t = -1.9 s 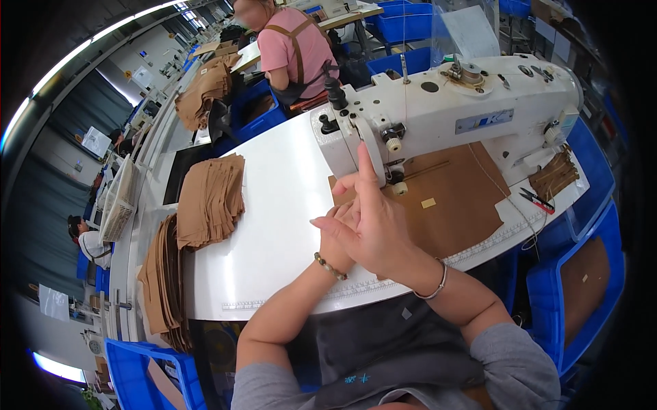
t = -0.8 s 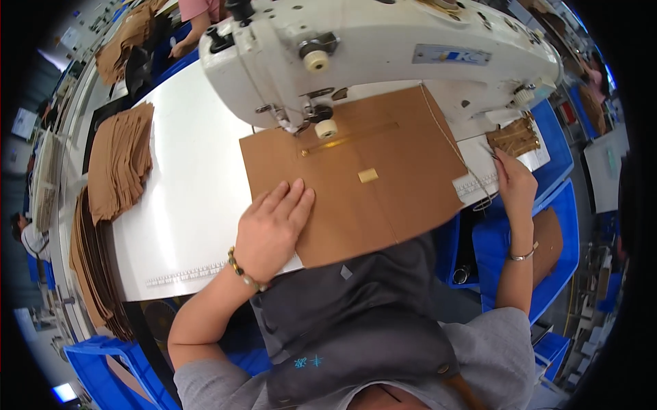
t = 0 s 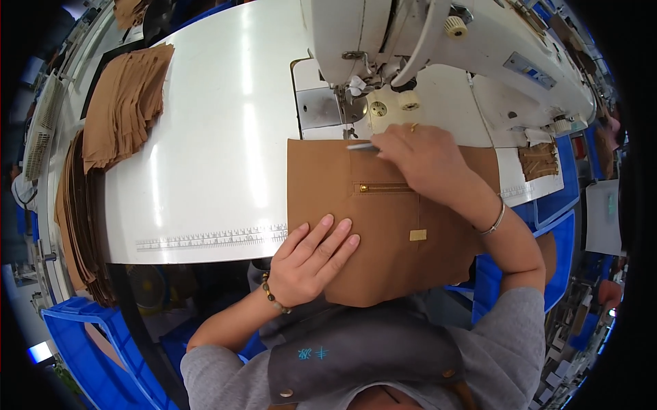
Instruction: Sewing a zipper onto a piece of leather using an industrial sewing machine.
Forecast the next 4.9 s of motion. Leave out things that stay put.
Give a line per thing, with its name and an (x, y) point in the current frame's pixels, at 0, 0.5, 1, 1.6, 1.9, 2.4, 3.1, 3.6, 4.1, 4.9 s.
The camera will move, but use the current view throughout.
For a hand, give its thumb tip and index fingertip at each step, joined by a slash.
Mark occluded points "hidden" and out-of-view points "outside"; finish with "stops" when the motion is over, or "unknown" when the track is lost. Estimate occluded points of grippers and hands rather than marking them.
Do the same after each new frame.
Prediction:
large brown panel with zipper and gold label: (395, 218) (391, 223) (385, 222) (365, 217) (554, 229) (526, 268) stops
red and black thread snips: (374, 147) (385, 128) (484, 136) (510, 158) stops
left hand: (332, 255)/(351, 236) (331, 261)/(349, 243) (326, 260)/(341, 244) (296, 254)/(286, 232) (274, 224)/(251, 202) (316, 274)/(317, 265) (323, 329)/(328, 314) (348, 306)/(345, 292) (361, 300)/(361, 288) (326, 308)/(330, 297)
right hand: (385, 154)/(386, 147) (392, 134)/(393, 125) (481, 142)/(481, 127) (429, 197)/(443, 179) (584, 276)/(577, 274) (497, 238)/(496, 237) (340, 324)/(338, 318) (345, 356)/(343, 349) (344, 345)/(338, 342) (334, 327)/(330, 326)

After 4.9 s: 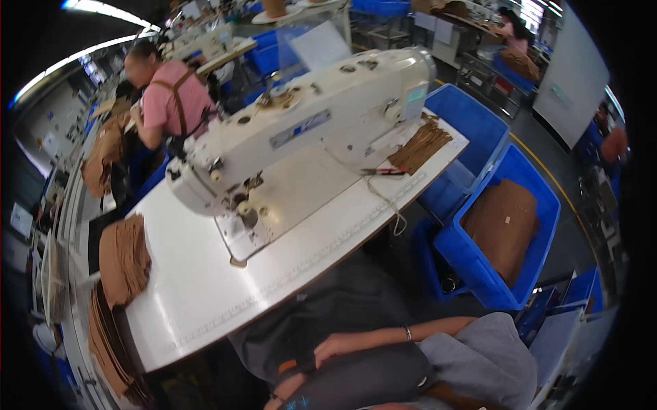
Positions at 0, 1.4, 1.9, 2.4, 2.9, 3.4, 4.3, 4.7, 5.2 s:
brown zipper with gold teeth: hidden hidden hidden hidden (421, 144) (421, 151) (300, 242) (251, 246) (290, 288)
left hand: (326, 364)/(326, 355) (245, 287)/(244, 284) (240, 293)/(240, 289) (238, 294)/(238, 289) (239, 294)/(238, 289) (241, 296)/(240, 289) (237, 240)/(231, 228) (236, 230)/(230, 234) (245, 229)/(234, 228)
right hand: (322, 369)/(321, 370) outside (358, 234)/(359, 236) (431, 136)/(426, 134) (431, 136)/(423, 131) (431, 139)/(429, 137) (297, 224)/(290, 220) (269, 220)/(266, 213) (279, 286)/(283, 271)

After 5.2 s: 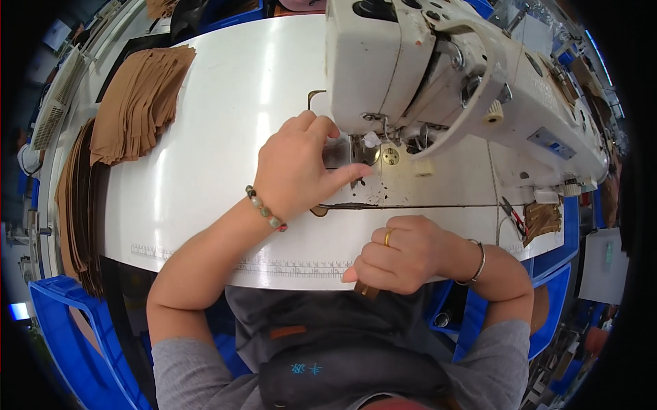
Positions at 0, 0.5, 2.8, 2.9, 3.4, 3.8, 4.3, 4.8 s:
brown zipper with gold teeth: (368, 288) (360, 280) (356, 268) (363, 266) (395, 238) (396, 243) (399, 242) (398, 236)
small brown rectangular piece: hidden hidden (298, 235) (308, 241) (373, 238) (375, 240) (377, 236) (376, 227)
left hand: (346, 157)/(330, 144) (323, 155)/(339, 138) (262, 249)/(271, 230) (267, 249)/(263, 237) (329, 206)/(329, 187) (334, 210)/(356, 175) (342, 212)/(354, 173) (341, 196)/(352, 163)
right hand: (352, 272)/(373, 261) (355, 253)/(369, 251) (347, 240)/(344, 223) (354, 240)/(349, 223) (367, 200)/(377, 192) (379, 204)/(377, 194) (397, 186)/(374, 169) (398, 176)/(368, 157)

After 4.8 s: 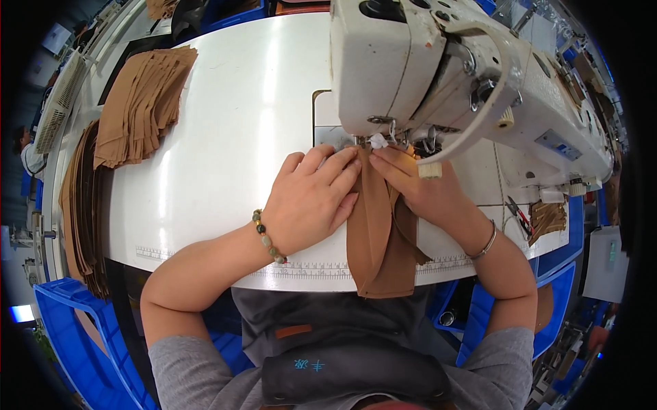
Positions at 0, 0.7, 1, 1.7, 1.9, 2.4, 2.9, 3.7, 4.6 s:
brown zipper with gold teeth: (404, 236) (404, 278) (384, 316) (400, 317) (403, 271) (391, 239) (385, 233) (384, 225) (376, 229)
small brown rectangular piece: (382, 228) (377, 213) (379, 220) (383, 218) (382, 202) (380, 222) (378, 221) (378, 225) (379, 218)
left hand: (347, 197)/(358, 163) (341, 299)/(358, 280) (337, 300)/(354, 280) (361, 227)/(358, 169) (363, 227)/(359, 169) (363, 229)/(360, 172) (365, 228)/(358, 172) (368, 227)/(361, 176) (179, 105)/(184, 103)
right hand: (404, 175)/(373, 157) (390, 248)/(360, 239) (374, 305)/(367, 281) (383, 307)/(394, 275) (388, 239)/(392, 224) (383, 208)/(374, 195) (392, 213)/(383, 201) (396, 207)/(383, 196) (382, 204)/(376, 195)

